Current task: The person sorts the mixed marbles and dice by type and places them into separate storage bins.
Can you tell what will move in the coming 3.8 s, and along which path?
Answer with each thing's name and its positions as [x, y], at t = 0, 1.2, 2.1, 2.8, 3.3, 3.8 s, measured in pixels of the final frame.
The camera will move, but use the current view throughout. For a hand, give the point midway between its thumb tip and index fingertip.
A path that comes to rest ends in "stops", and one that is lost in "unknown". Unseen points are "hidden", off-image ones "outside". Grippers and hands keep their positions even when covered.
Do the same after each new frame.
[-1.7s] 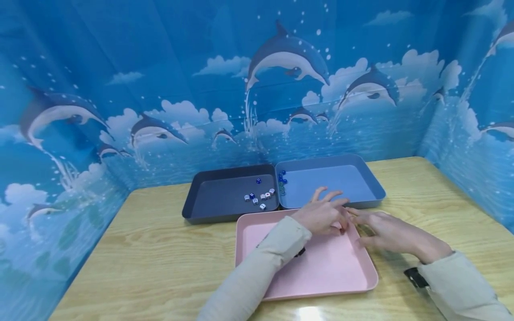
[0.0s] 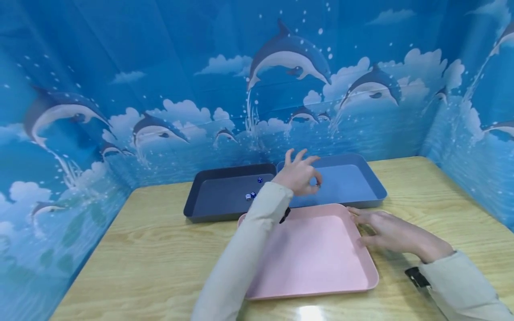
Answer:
left hand: [319, 187] [292, 170] [289, 169] [229, 204] [211, 221] [213, 219]

